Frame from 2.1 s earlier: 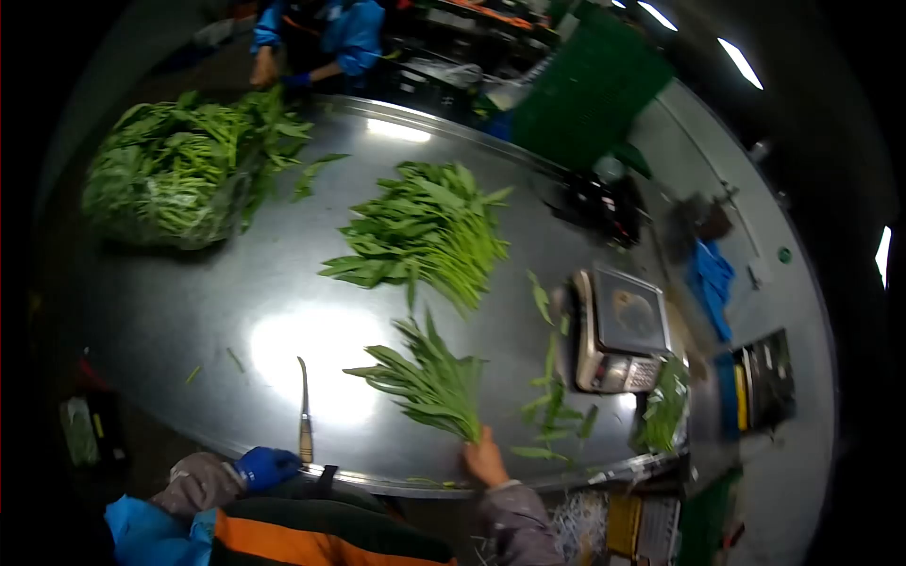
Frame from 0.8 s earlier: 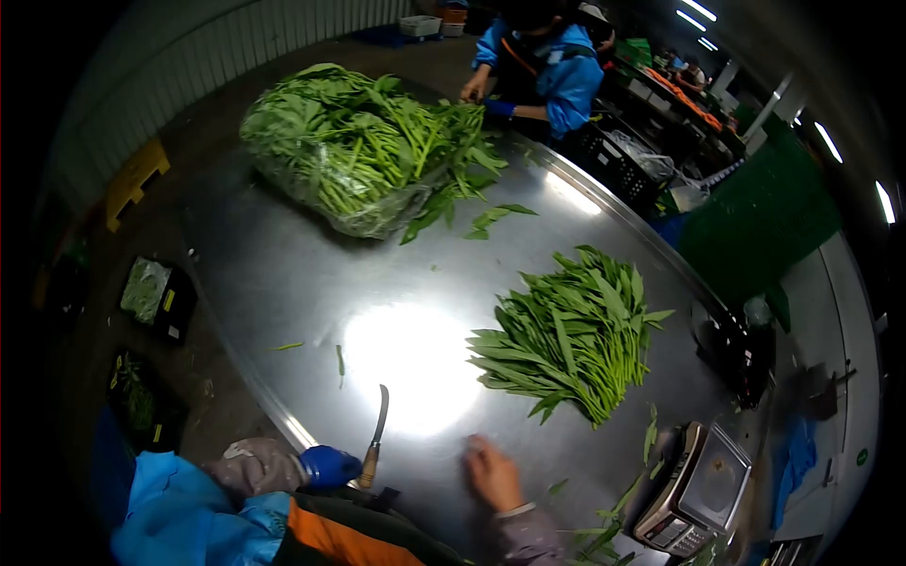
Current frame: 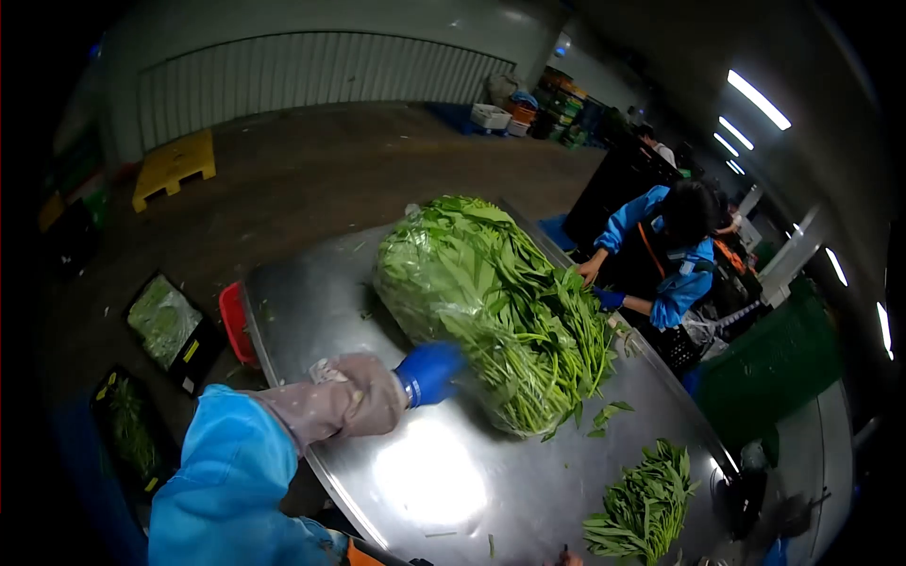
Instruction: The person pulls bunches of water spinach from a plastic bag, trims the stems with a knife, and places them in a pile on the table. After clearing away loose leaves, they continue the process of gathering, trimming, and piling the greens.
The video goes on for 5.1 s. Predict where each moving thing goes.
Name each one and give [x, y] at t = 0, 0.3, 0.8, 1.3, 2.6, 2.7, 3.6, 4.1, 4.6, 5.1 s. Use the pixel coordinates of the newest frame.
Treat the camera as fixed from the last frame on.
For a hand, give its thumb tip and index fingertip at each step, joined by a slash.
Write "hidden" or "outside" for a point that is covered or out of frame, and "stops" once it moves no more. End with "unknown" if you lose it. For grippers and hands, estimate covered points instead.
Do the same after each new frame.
thick bunch of water spinach: hidden hidden hidden hidden [425, 414] [424, 419] [360, 412] [355, 422] [349, 420] [362, 417]
left hand: [452, 388]/[465, 363] [463, 310]/[473, 287] [375, 402]/[399, 393] [441, 402]/[457, 394] [418, 438]/[432, 441] [417, 440]/[431, 443] [359, 459]/[367, 460] [373, 471]/[379, 470] [373, 470]/[378, 469] [401, 476]/[411, 477]
right hand: outside/[557, 557] [526, 400]/[543, 386] [442, 463]/[445, 456] [544, 394]/[549, 372] [499, 457]/[514, 447] [458, 465]/[464, 456] [475, 504]/[474, 502] [383, 493]/[391, 482] [457, 462]/[458, 451] [375, 507]/[397, 485]

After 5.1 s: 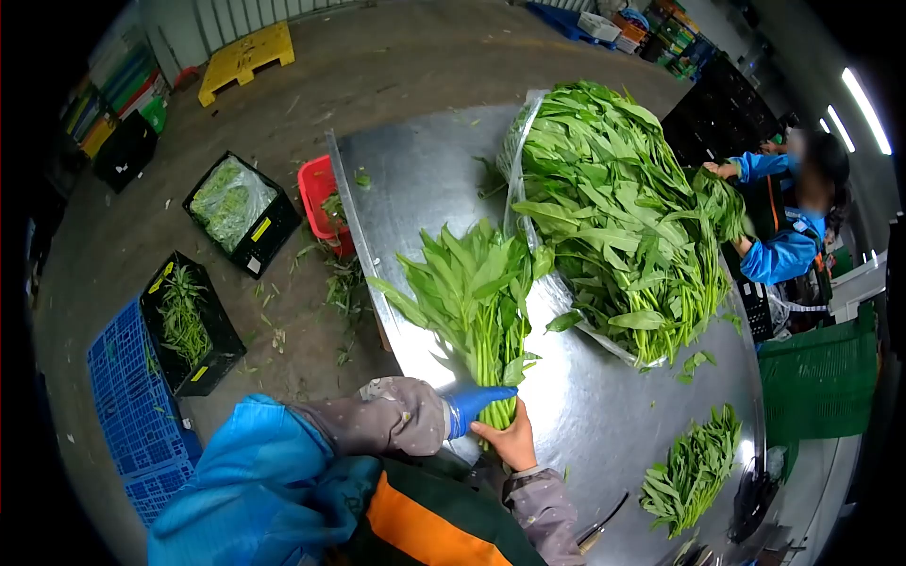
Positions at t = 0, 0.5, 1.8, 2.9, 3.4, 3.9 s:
thick bunch of water spinach: [477, 311] [492, 369] [502, 362] [616, 398] [560, 443] [550, 463]
curved knife with wooden handle: [600, 526] [600, 526] [563, 442] hidden [539, 461] [539, 461]
left hand: [512, 389]/[517, 390] [519, 451]/[534, 450] [549, 422]/[548, 425] [656, 376]/[674, 349] [556, 390]/[566, 351] [555, 442]/[559, 434]
right hand: [474, 424]/[501, 398] [534, 486]/[544, 460] [545, 463]/[560, 458] [560, 447]/[624, 398] [585, 485]/[606, 453] [579, 500]/[596, 460]

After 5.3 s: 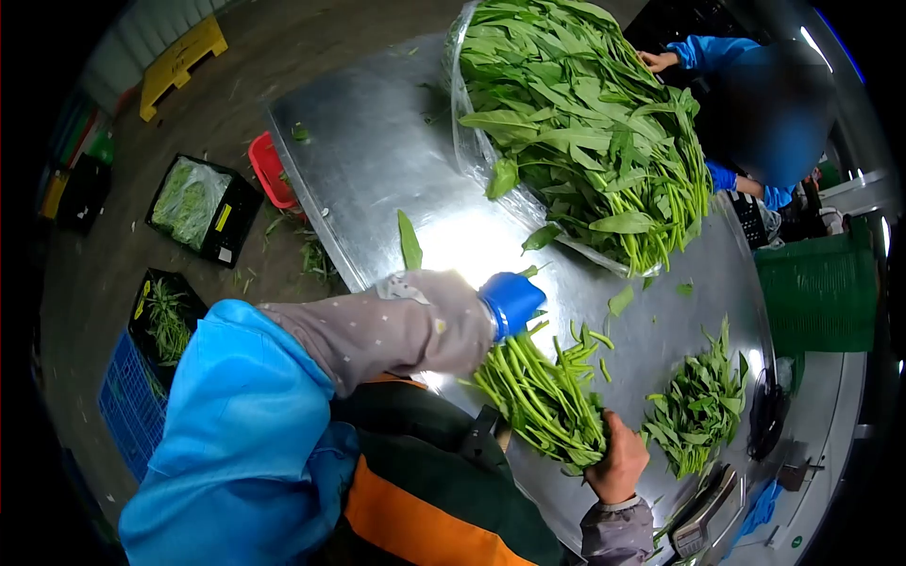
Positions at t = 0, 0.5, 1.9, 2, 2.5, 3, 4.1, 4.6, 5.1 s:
thick bunch of water spinach: [549, 400] hidden hidden hidden hidden hidden [557, 411] [571, 411] [574, 415]
left hand: [534, 322]/[531, 319] [540, 267]/[547, 279] [551, 249]/[536, 253] [571, 353]/[554, 344] [562, 321]/[533, 313] [560, 382]/[542, 379] [459, 267]/[466, 253] [552, 396]/[532, 379] [544, 419]/[535, 401]

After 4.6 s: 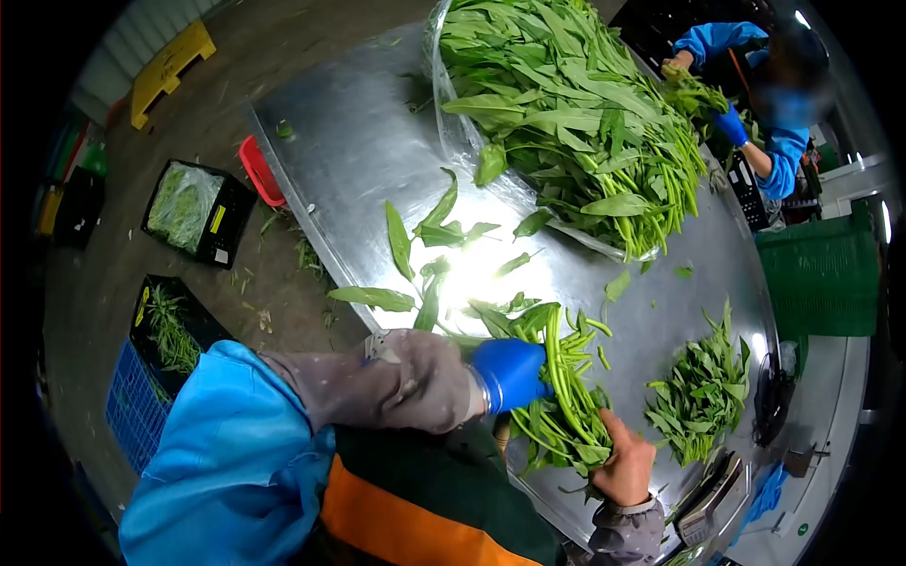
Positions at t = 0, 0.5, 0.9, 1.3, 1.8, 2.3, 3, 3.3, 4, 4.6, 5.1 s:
thick bunch of water spinach: [566, 403] [569, 408] [582, 407] [595, 399] [600, 420] [604, 418] [574, 406] [576, 427] [576, 431] [554, 296] [539, 296]
left hand: [545, 388]/[525, 370] [538, 413]/[528, 393] [469, 271]/[466, 267] [570, 429]/[543, 395] [494, 268]/[493, 251] [583, 428]/[576, 395] [521, 327]/[520, 310] [581, 392]/[574, 376] [604, 440]/[635, 370] [554, 316]/[568, 325] [547, 301]/[566, 311]
right hand: [594, 451]/[604, 416] [602, 453]/[613, 419] [607, 455]/[623, 422] [608, 459]/[620, 417] [604, 469]/[618, 434] [597, 470]/[607, 429] [617, 441]/[608, 422] [620, 451]/[609, 430] [634, 456]/[623, 416] [659, 376]/[672, 373] [622, 385]/[611, 378]

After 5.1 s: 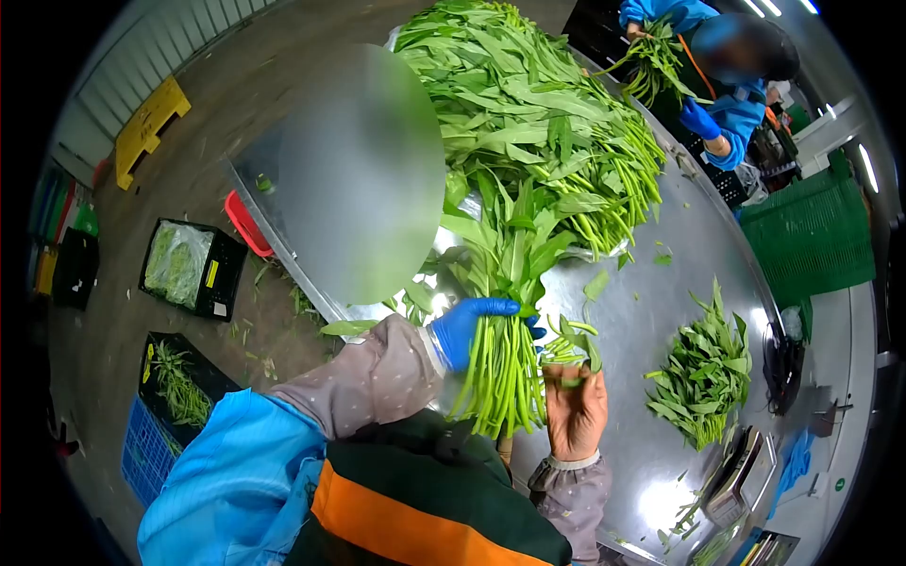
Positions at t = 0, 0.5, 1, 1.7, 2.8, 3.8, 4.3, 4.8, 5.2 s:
thick bunch of water spinach: [505, 304] [508, 299] [495, 297] [492, 280] [499, 282] [470, 263] [490, 312] [484, 320] [439, 251]
left hand: [512, 308]/[534, 315] [519, 294]/[540, 297] [507, 288]/[528, 297] [502, 257]/[523, 270] [500, 263]/[535, 275] [493, 246]/[509, 249] [470, 359]/[486, 362] [456, 389]/[465, 375] [440, 336]/[453, 326]
right hand: [598, 375]/[586, 369] [547, 391]/[559, 384] [554, 400]/[543, 388] [542, 419]/[539, 413] [555, 402]/[557, 393] [557, 447]/[572, 407] [472, 380]/[457, 382] [480, 396]/[474, 389] [545, 382]/[546, 398]

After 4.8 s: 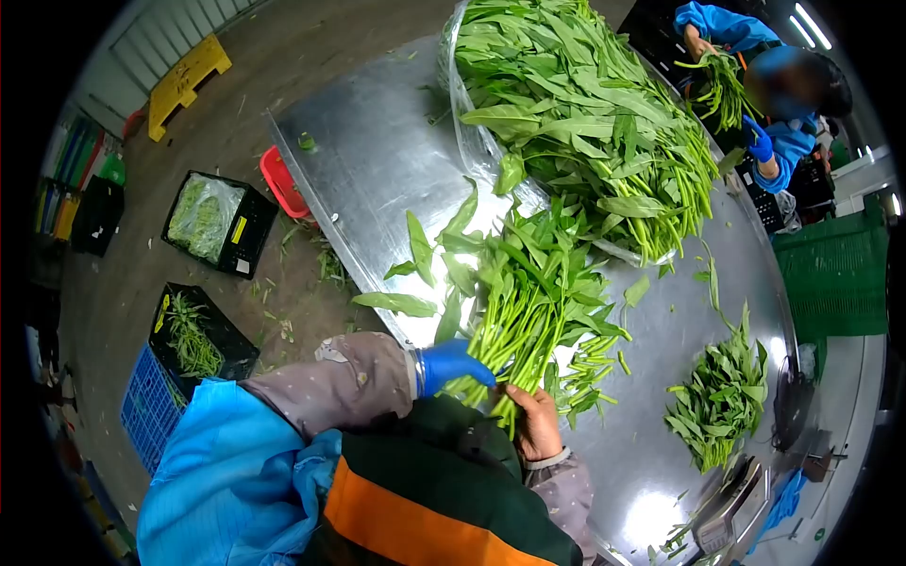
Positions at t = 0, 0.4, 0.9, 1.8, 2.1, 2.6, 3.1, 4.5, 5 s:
thick bunch of water spinach: [529, 311] [499, 234] [500, 273] [520, 288] [520, 291] [511, 287] [505, 284] [538, 294] [531, 302]
left hand: [493, 380]/[502, 365] [491, 323]/[504, 314] [488, 366]/[496, 355] [520, 362]/[516, 352] [519, 363]/[513, 351] [517, 365]/[515, 354] [508, 378]/[510, 363] [505, 398]/[505, 382] [520, 394]/[528, 383]
right hand: [514, 389]/[508, 381] [587, 384]/[584, 401] [568, 389]/[563, 378] [526, 379]/[522, 374] [521, 376]/[522, 373] [547, 369]/[543, 369] [577, 369]/[573, 364] [614, 364]/[603, 372] [500, 398]/[498, 386]

